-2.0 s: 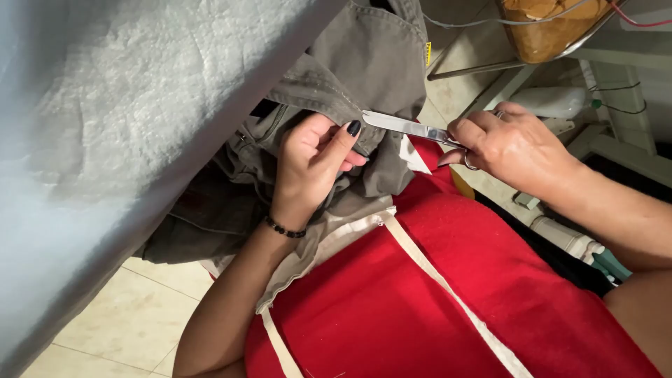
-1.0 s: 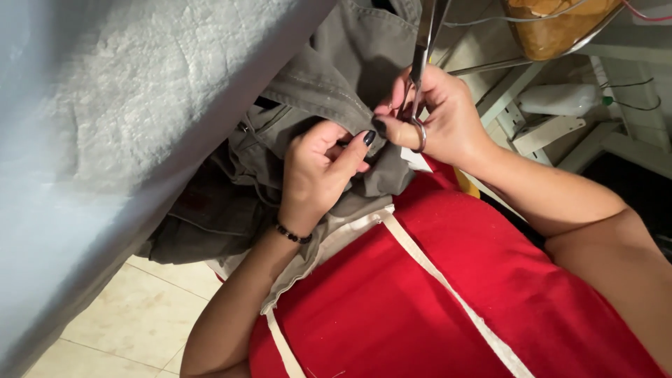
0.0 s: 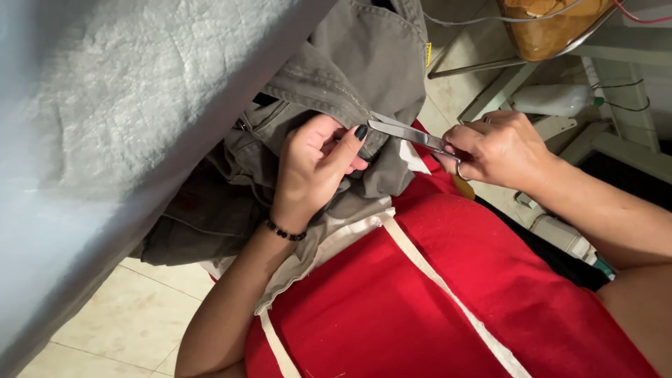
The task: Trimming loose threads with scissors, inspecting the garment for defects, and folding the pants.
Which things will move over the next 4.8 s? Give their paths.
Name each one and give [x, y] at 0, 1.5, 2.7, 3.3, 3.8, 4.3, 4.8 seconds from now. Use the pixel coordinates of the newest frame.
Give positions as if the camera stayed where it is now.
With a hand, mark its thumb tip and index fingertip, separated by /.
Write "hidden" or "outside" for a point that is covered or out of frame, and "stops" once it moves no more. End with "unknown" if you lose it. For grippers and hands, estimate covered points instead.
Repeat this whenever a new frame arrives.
silver metal scissors: [428, 141] [406, 112] [471, 53] [411, 96] [433, 109] [435, 100] [438, 96]
gray cargo pants: [326, 113] [332, 116] [335, 106] [330, 104] [330, 101] [333, 101] [336, 100]
left hand: [358, 134]/[359, 135] [334, 94]/[337, 137] [361, 118]/[354, 136] [362, 119]/[342, 143] [357, 101]/[359, 109] [359, 98]/[355, 123] [362, 97]/[344, 127]
right hand: [440, 152]/[456, 143] [374, 153]/[395, 132] [410, 114]/[441, 94] [389, 114]/[393, 97] [436, 163]/[456, 113] [447, 128]/[463, 91] [450, 115]/[477, 84]

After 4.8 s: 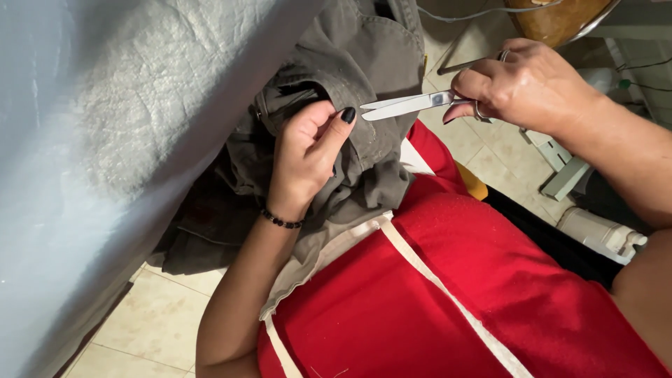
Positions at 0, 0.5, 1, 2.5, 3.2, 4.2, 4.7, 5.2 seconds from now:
silver metal scissors: [435, 100] [435, 96] [458, 51] [414, 65] [421, 62] [436, 72] [411, 123] [418, 139]
left hand: [349, 112]/[335, 141] [350, 114]/[338, 141] [352, 115]/[350, 132] [347, 151]/[356, 136] [347, 152]/[355, 136] [333, 117]/[337, 144] [344, 142]/[346, 149] [357, 166]/[340, 149]
right hand: [448, 117]/[474, 85] [455, 113]/[483, 84] [443, 115]/[437, 96] [374, 129]/[387, 109] [377, 129]/[388, 113] [382, 135]/[392, 118] [376, 162]/[392, 149] [387, 164]/[399, 153]

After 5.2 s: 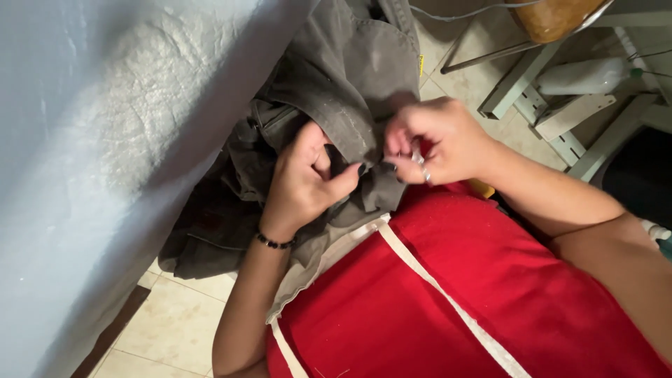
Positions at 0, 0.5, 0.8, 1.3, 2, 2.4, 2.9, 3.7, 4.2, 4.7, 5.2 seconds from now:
silver metal scissors: [413, 136] [398, 94] [398, 110] [411, 94] [414, 80] [416, 91] [416, 90] [416, 91] [415, 90] [414, 68] [415, 71]
left hand: [355, 166]/[338, 149] [345, 171]/[325, 125] [346, 185]/[318, 143] [363, 130]/[352, 112] [350, 158]/[316, 103] [357, 148]/[319, 100] [354, 149]/[320, 100] [357, 151]/[321, 100] [358, 151]/[322, 100] [348, 146]/[321, 98] [356, 151]/[317, 99]
right hand: [383, 163]/[395, 151] [358, 155]/[369, 128] [360, 163]/[378, 139] [363, 143]/[384, 126] [367, 149]/[381, 123] [368, 145]/[386, 131] [366, 145]/[386, 130] [366, 146]/[385, 129] [367, 146]/[384, 129] [372, 126]/[387, 119] [372, 131]/[385, 121]

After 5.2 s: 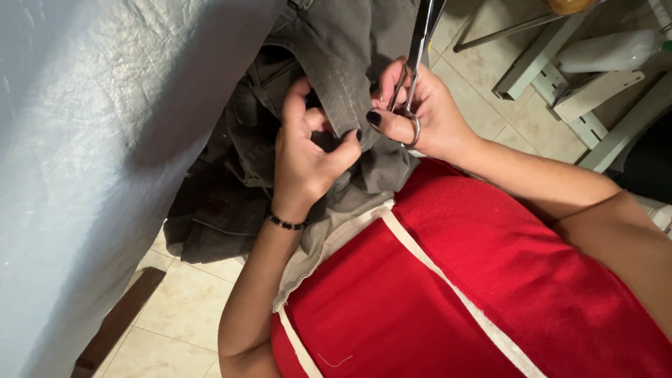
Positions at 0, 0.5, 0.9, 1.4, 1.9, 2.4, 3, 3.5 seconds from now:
silver metal scissors: [417, 47] [418, 49] [417, 50] [416, 51] [414, 61] [416, 72] [414, 48] [417, 34]
left hand: [355, 135]/[315, 81] [356, 138]/[316, 79] [351, 139]/[316, 79] [349, 138]/[317, 81] [350, 131]/[332, 95] [344, 111]/[340, 101] [347, 123]/[332, 96] [332, 113]/[338, 98]
right hand: [372, 114]/[386, 102] [372, 116]/[387, 102] [371, 117]/[385, 103] [371, 115]/[385, 103] [367, 128]/[381, 108] [363, 131]/[376, 113] [366, 118]/[380, 100] [362, 100]/[379, 79]

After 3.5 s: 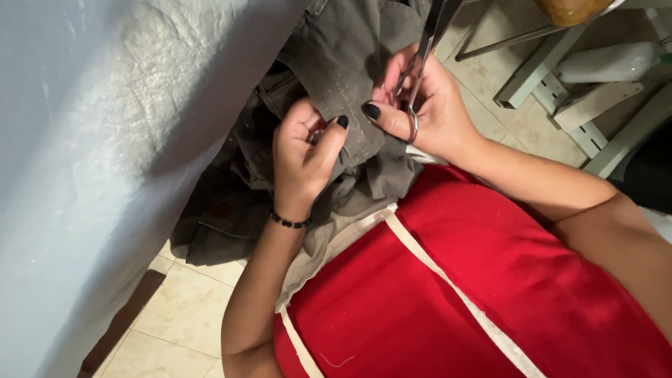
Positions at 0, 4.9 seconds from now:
gray cargo pants: [322, 113] [363, 301]
left hand: [342, 119]/[347, 105] outside

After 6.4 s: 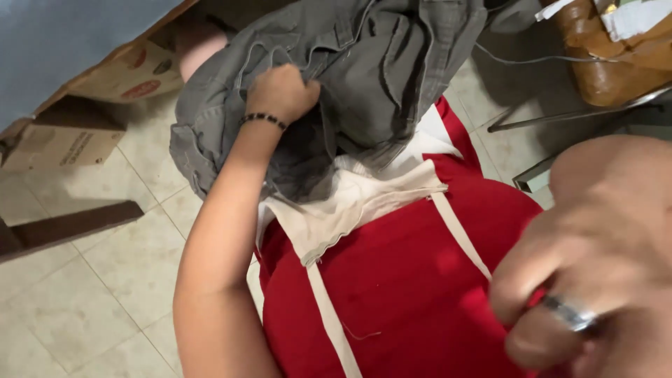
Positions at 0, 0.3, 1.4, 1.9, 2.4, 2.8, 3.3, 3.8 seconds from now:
gray cargo pants: [331, 94] [330, 90] [322, 100] [321, 101] [320, 106] [319, 107] [321, 104] [326, 104]
left hand: [312, 79]/[292, 99] [290, 86]/[284, 101] [286, 98]/[281, 124] [284, 100]/[289, 110] [284, 98]/[293, 100] [285, 99]/[292, 100] [286, 98]/[294, 100] [292, 95]/[291, 105]
right hand: [553, 358]/[587, 346] [472, 313]/[506, 317] [311, 66]/[316, 75] [312, 67]/[316, 75] [304, 84]/[303, 75] [306, 73]/[313, 75] [301, 62]/[296, 56] [301, 81]/[307, 70]

